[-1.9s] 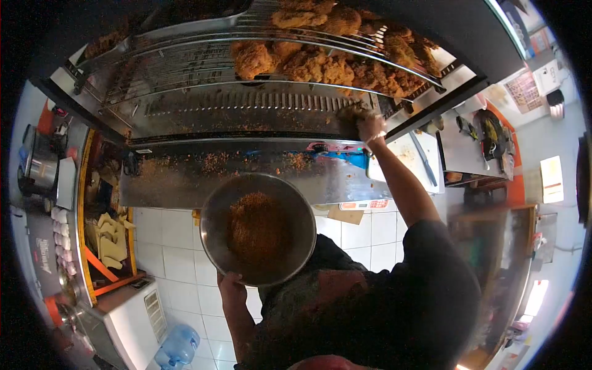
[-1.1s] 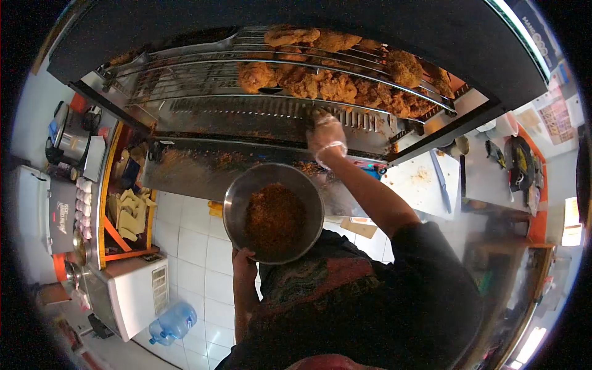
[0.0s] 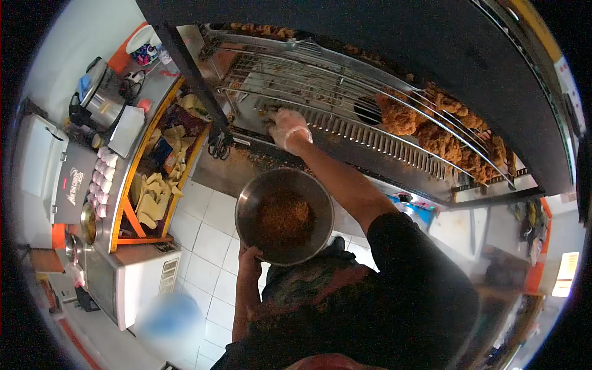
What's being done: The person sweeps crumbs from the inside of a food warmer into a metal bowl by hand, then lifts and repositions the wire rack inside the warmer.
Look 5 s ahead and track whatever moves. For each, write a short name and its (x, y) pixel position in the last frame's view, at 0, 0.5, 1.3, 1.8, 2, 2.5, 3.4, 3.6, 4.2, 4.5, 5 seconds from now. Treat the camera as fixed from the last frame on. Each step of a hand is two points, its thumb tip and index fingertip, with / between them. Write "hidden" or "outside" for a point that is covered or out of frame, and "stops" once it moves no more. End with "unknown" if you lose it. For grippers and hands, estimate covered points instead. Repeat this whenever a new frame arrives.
large metal bowl of crumbs: (284, 216) (281, 208) (267, 207) (259, 210) (258, 212) (271, 208) (290, 202) (292, 203) stops
dark yellow-green cleaning cloth: (274, 117) (309, 113) (356, 208) stops
left hand: (259, 253)/(255, 232) (250, 235)/(248, 213) (236, 233)/(234, 215) (231, 237)/(229, 220) (231, 243)/(228, 224) (246, 243)/(241, 223) (266, 236)/(261, 217) (268, 235)/(262, 217) stops
right hand: (275, 127)/(278, 119) (306, 120)/(315, 117) (352, 179)/(361, 166) (271, 122)/(277, 116) (267, 120)/(267, 113) (271, 135)/(265, 129) (297, 146)/(291, 138) (309, 151)/(305, 146) (287, 130)/(279, 124) (300, 140)/(284, 136) (317, 148)/(308, 143)

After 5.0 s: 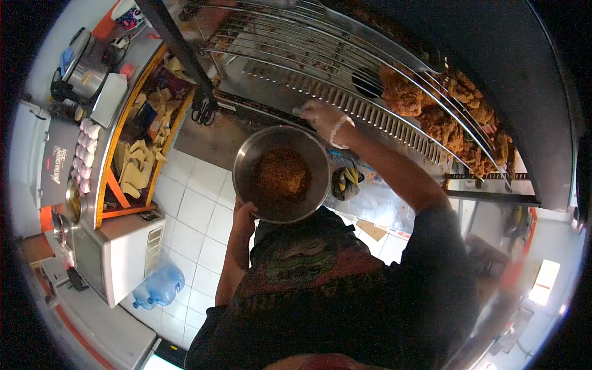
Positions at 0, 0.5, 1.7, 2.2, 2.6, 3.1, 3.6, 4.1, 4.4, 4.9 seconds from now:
large metal bowl of crumbs: (281, 175) (285, 175) (287, 176) (284, 172) (289, 177) (287, 176) (285, 177) (260, 183) (242, 185) (219, 193)
dark yellow-green cleaning cloth: (346, 182) (346, 182) (340, 168) (393, 174) (426, 178) (434, 184) (403, 172) (336, 134) (280, 107) (254, 100)
left hand: (254, 208)/(250, 189) (256, 208)/(253, 190) (258, 206)/(255, 187) (251, 196)/(255, 191) (256, 204)/(260, 200) (254, 201)/(253, 204) (250, 199)/(250, 203) (233, 217)/(230, 202) (220, 225)/(216, 204) (208, 238)/(199, 217)
right hand: (309, 118)/(300, 113) (329, 127)/(319, 119) (336, 178)/(338, 170) (400, 187)/(406, 184) (427, 190)/(435, 183) (432, 191)/(435, 186) (401, 179)/(406, 171) (334, 151)/(339, 138) (288, 134)/(287, 121) (256, 113)/(250, 98)

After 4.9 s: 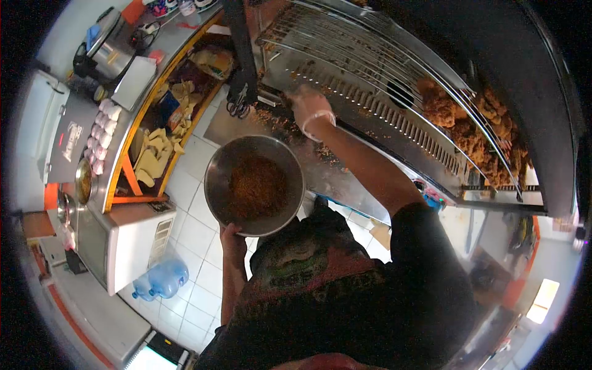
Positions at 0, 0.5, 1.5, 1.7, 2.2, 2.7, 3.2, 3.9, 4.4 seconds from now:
large metal bowl of crumbs: (254, 185) (244, 185) (258, 178) (261, 179) (266, 179) (272, 177) (273, 175) (287, 174) (285, 177)
dark yellow-green cleaning cloth: (292, 99) (279, 88) (269, 84) (283, 97) (321, 102) (316, 97) (342, 115) (388, 144) (439, 171)
left hand: (238, 229)/(230, 208) (232, 229)/(222, 210) (240, 219)/(232, 198) (242, 219)/(234, 199) (245, 217)/(238, 196) (247, 213)/(242, 192) (246, 210)/(241, 191) (255, 202)/(255, 182) (257, 211)/(253, 191)
right hand: (300, 110)/(295, 95) (283, 98)/(282, 89) (272, 89)/(275, 84) (290, 103)/(279, 96) (314, 113)/(319, 102) (312, 100)/(317, 97) (344, 125)/(343, 113) (386, 149)/(385, 137) (442, 163)/(448, 161)

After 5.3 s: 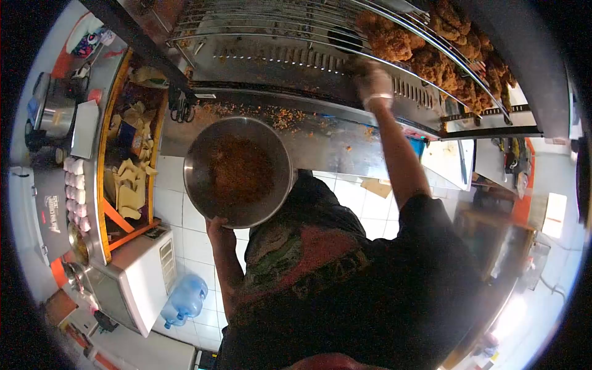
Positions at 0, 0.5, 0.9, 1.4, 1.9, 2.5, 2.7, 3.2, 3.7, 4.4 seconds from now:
large metal bowl of crumbs: (239, 172) (236, 174) (248, 170) (262, 165) (266, 163) (293, 183) (305, 190) (318, 190) (300, 200) (263, 200)
dark yellow-green cleaning cloth: (359, 69) (244, 68) (432, 117) (416, 116) (424, 103) (421, 79) (392, 62) (430, 70) hidden hidden
left hand: (224, 220)/(214, 198) (220, 223)/(212, 200) (227, 216)/(220, 192) (236, 210)/(231, 188) (241, 208)/(235, 186) (283, 228)/(273, 217) (296, 229)/(284, 222) (301, 225)/(291, 221) (277, 232)/(276, 228) (242, 235)/(242, 228)
right hand: (359, 77)/(364, 66) (249, 84)/(245, 70) (424, 111)/(427, 112) (409, 112)/(418, 115) (416, 99)/(428, 93) (419, 74)/(424, 67) (394, 66)/(400, 59) (428, 60)/(430, 58) (401, 47)/(404, 45) (343, 34)/(347, 31)

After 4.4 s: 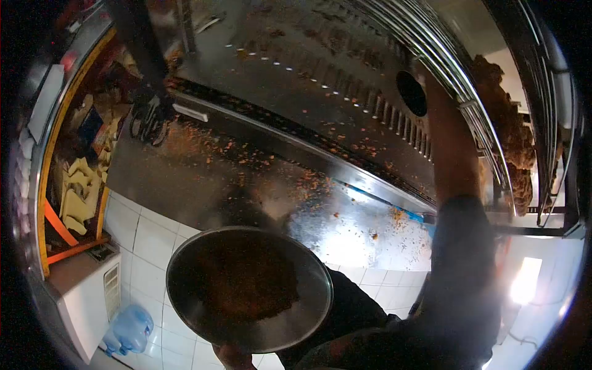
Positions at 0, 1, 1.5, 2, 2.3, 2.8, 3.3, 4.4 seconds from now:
large metal bowl of crumbs: (250, 290) (222, 290) (225, 311) (235, 295) (232, 294) (240, 293) (236, 292) (250, 294)
dark yellow-green cleaning cloth: hidden hidden (339, 32) (301, 97) (385, 56) (428, 139) (399, 147) (449, 182)
left hand: (219, 337)/(216, 320) (198, 348)/(189, 319) (205, 369)/(188, 334) (211, 355)/(189, 320) (211, 358)/(190, 318) (211, 358)/(189, 317) (209, 357)/(188, 316) (223, 365)/(202, 322)
right hand: (409, 85)/(411, 82) (283, 12)/(287, 9) (341, 22)/(331, 15) (325, 98)/(312, 67) (387, 53)/(392, 37) (427, 146)/(422, 127) (403, 154)/(403, 142) (449, 191)/(452, 176)

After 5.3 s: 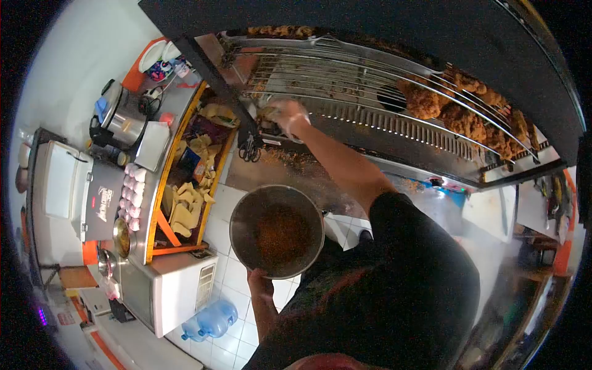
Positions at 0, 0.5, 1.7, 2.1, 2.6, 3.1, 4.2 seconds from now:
large metal bowl of crumbs: (277, 231) (329, 212) (416, 219) (415, 218) (421, 214) (400, 215) (319, 224)
dark yellow-green cleaning cloth: (268, 113) (453, 213) (478, 216) stops
small metal cup: hidden (531, 186) (520, 174) (519, 175) (519, 186) (508, 201) (416, 151)
left hand: (264, 273)/(257, 255) (298, 247)/(301, 230) (415, 257)/(406, 242) (412, 256)/(407, 243) (418, 247)/(415, 238) (389, 250)/(385, 244) (304, 263)/(295, 248)
right hand: (273, 117)/(273, 112) (456, 205)/(455, 202) (517, 185)/(519, 187) (518, 186)/(518, 187) (524, 194)/(523, 198) (518, 212)/(518, 212) (432, 164)/(433, 163)

